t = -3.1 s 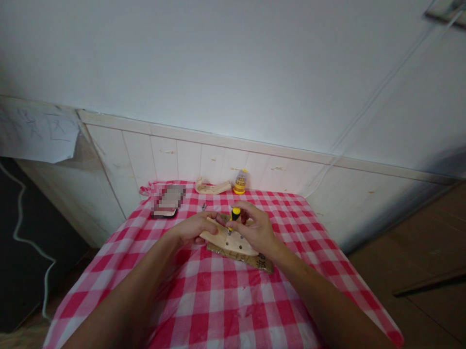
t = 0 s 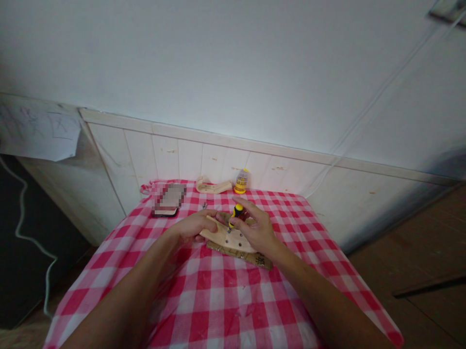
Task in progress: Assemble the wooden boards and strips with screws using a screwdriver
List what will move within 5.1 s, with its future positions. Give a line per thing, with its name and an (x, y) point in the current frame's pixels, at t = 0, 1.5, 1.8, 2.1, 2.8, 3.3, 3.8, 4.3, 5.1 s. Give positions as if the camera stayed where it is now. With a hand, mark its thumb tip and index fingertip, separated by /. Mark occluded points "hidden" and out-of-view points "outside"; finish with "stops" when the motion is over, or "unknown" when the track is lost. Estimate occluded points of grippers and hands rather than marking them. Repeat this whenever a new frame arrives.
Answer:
yellow and black screwdriver: (236, 214) (248, 211) (248, 212) (244, 212) (244, 213) (243, 215) (246, 214) (246, 210) (238, 215)
right hand: (231, 218)/(232, 198) (243, 212)/(246, 199) (241, 212)/(244, 200) (240, 213)/(240, 201) (240, 214)/(238, 204) (240, 214)/(238, 205) (237, 212)/(242, 210) (242, 208)/(245, 197) (235, 214)/(235, 201)

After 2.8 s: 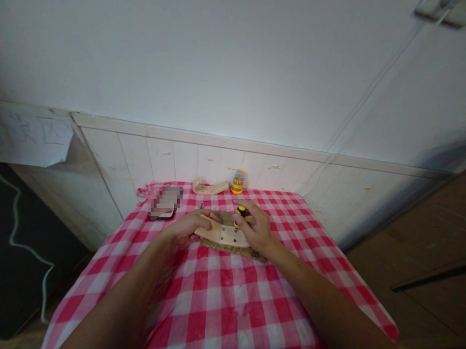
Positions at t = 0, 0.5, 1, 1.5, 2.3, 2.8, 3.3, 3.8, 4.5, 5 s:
yellow and black screwdriver: (240, 213) (239, 215) (241, 214) (241, 209) (234, 215) (234, 215) (232, 216) (230, 217) (245, 210) (241, 211)
right hand: (236, 214)/(233, 204) (235, 214)/(233, 205) (233, 212)/(238, 209) (237, 208)/(240, 197) (230, 214)/(231, 202) (230, 215)/(230, 201) (232, 217)/(227, 202) (225, 219)/(226, 208) (240, 208)/(244, 199) (236, 210)/(238, 199)

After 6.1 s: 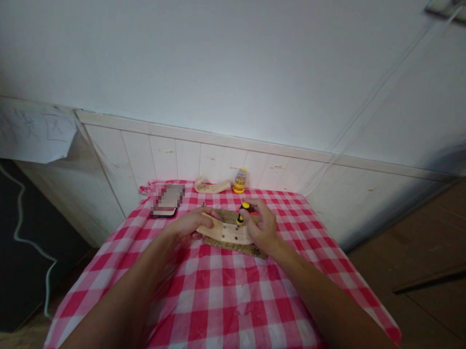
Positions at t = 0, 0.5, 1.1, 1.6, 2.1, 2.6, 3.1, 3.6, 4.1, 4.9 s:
yellow and black screwdriver: (243, 212) (244, 213) (238, 213) (236, 214) (234, 215) (233, 214) (245, 209) (243, 210) stops
right hand: (243, 209)/(241, 202) (238, 209)/(244, 210) (235, 212)/(239, 206) (233, 213)/(233, 201) (235, 215)/(230, 201) (230, 216)/(231, 203) (242, 208)/(244, 196) (242, 209)/(242, 197) (241, 212)/(238, 198) (239, 211)/(241, 201)

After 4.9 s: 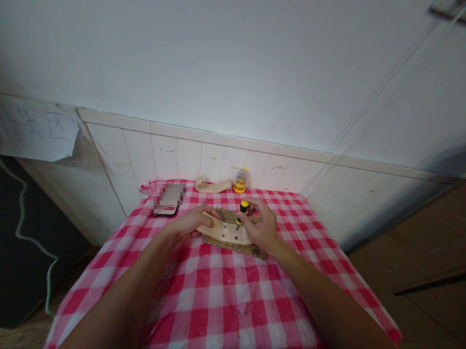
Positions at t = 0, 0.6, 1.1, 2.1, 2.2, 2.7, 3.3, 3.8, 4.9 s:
yellow and black screwdriver: (242, 211) (245, 211) (245, 212) (244, 212) (245, 212) (240, 211) (246, 207) (255, 204) (241, 212)
curved wooden strips screwed to a cardboard pad: (229, 233) (229, 233) (229, 233) (229, 233) (230, 233) (230, 233) (230, 233) (211, 268) (219, 264)
left hand: (212, 225)/(218, 220) (219, 206)/(217, 216) (216, 205)/(213, 212) (211, 225)/(215, 214) (211, 225)/(214, 214) (215, 220)/(216, 214) (215, 226)/(216, 211) (222, 213)/(215, 212) (225, 217)/(222, 215)
right hand: (240, 211)/(241, 201) (241, 210)/(246, 203) (242, 208)/(246, 203) (239, 210)/(246, 206) (239, 209)/(246, 206) (236, 210)/(242, 201) (243, 206)/(248, 194) (253, 190)/(252, 192) (227, 218)/(233, 220)

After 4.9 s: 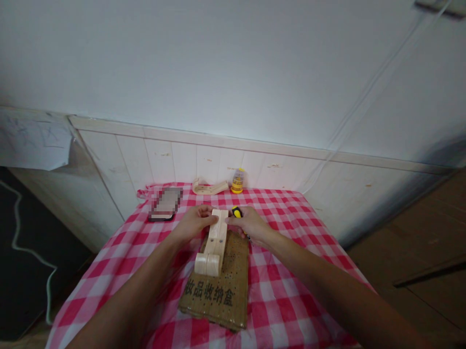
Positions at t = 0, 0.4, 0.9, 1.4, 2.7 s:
yellow and black screwdriver: (237, 213) (236, 214) (243, 242) (237, 270) (263, 214)
curved wooden strips screwed to a cardboard pad: (217, 267) (217, 266) (219, 250) (218, 247) (213, 237)
left hand: (222, 219)/(219, 217) (221, 218)/(217, 215) (214, 204)/(207, 200) (214, 204)/(207, 197) (239, 189)/(236, 188)
right hand: (224, 219)/(230, 221) (222, 219)/(226, 220) (222, 253)/(221, 240) (217, 273)/(215, 272) (247, 222)/(252, 220)

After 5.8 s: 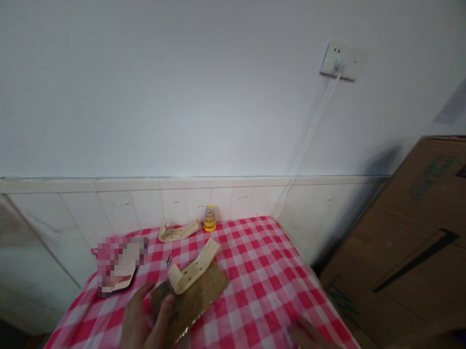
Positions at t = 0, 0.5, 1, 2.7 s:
yellow and black screwdriver: hidden (325, 318) (265, 261) (248, 268)
right hand: outside/(278, 329) (308, 308)/(302, 295) (264, 261)/(261, 256) (244, 267)/(240, 257)

